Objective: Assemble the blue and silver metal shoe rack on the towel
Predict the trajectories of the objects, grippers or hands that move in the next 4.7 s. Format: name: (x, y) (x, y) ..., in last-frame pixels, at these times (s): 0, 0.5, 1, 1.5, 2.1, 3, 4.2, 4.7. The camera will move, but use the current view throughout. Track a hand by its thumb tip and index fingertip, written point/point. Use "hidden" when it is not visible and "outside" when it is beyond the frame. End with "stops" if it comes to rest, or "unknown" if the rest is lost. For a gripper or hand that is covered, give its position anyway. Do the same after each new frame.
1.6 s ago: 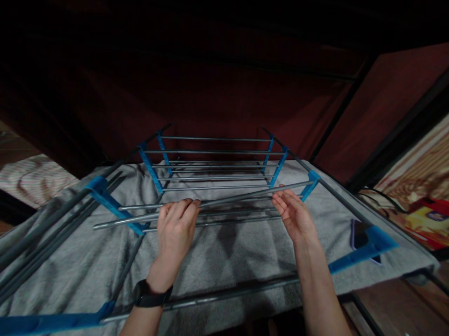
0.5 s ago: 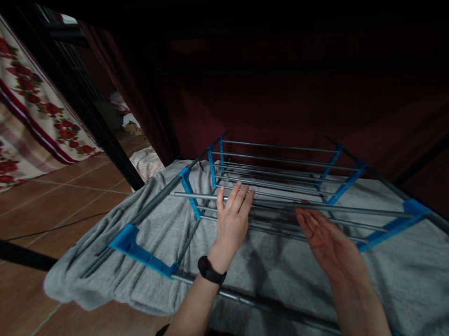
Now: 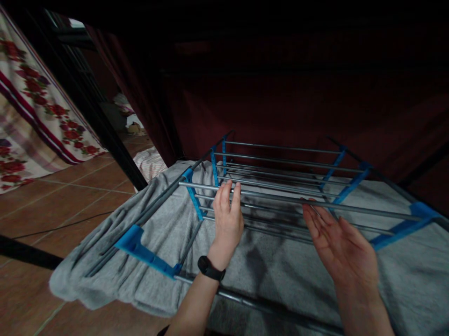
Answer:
right hand: (340, 218)/(326, 208) (340, 215)/(320, 204) (337, 214)/(317, 202) (338, 214)/(315, 202) (337, 215)/(314, 202) (348, 213)/(332, 204) (406, 229)/(432, 223) (410, 227)/(431, 217)

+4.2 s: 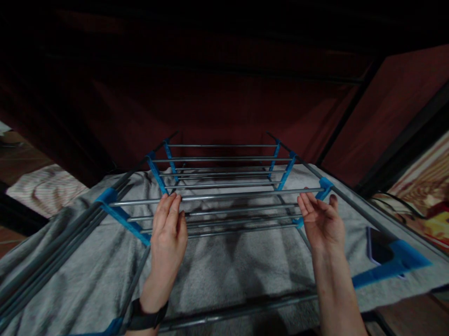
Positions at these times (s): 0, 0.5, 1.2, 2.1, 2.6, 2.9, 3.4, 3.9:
right hand: (318, 203)/(330, 194) (320, 201)/(329, 190) (315, 198)/(327, 187) (317, 200)/(326, 191) (314, 197)/(324, 190) (314, 193)/(320, 192) (317, 192)/(320, 193) (318, 192)/(321, 193)

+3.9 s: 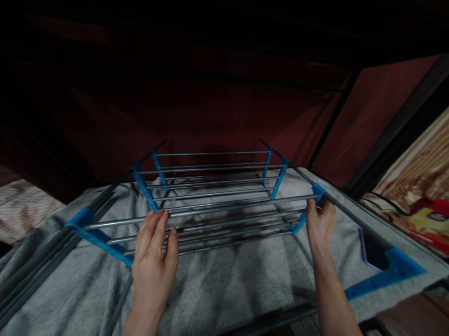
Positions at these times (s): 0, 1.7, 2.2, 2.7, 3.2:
silver metal rod: (210, 209) (216, 212) (214, 226) (208, 243) (196, 232)
left hand: (177, 233)/(172, 211) (132, 234)/(124, 221) (133, 226)/(120, 231) (113, 230)/(109, 238) (95, 244)/(92, 248)

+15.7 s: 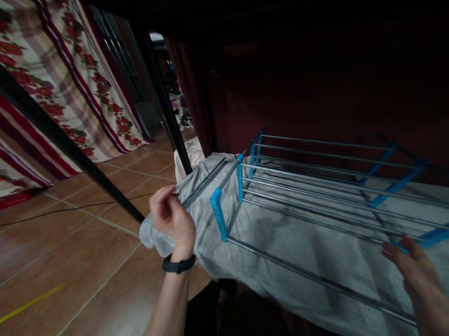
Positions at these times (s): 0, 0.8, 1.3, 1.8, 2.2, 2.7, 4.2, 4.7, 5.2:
silver metal rod: hidden (198, 191) (199, 136) (284, 155) (298, 235) (309, 243) (314, 245) (309, 243) (313, 236)
left hand: (173, 199)/(173, 190) (186, 213)/(186, 211) (185, 195)/(182, 198) (228, 207)/(223, 205) (252, 236)/(250, 235) (273, 239)/(276, 240) (250, 228)/(254, 231) (243, 226)/(248, 224) (245, 215)/(246, 210)

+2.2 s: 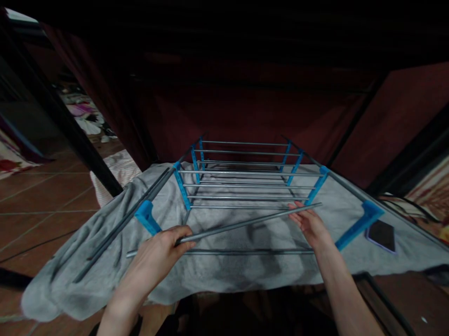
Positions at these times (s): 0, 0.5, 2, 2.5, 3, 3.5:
silver metal rod: (235, 225) (247, 229) (253, 229) (250, 229) (252, 222) (250, 218)
left hand: (191, 241)/(191, 241) (217, 236)/(220, 237) (197, 235)/(202, 236) (191, 236)/(197, 232) (190, 224)/(191, 219) (194, 210)/(186, 209)
right hand: (297, 212)/(297, 206) (303, 220)/(304, 216) (317, 227)/(316, 220) (314, 227)/(311, 220) stops

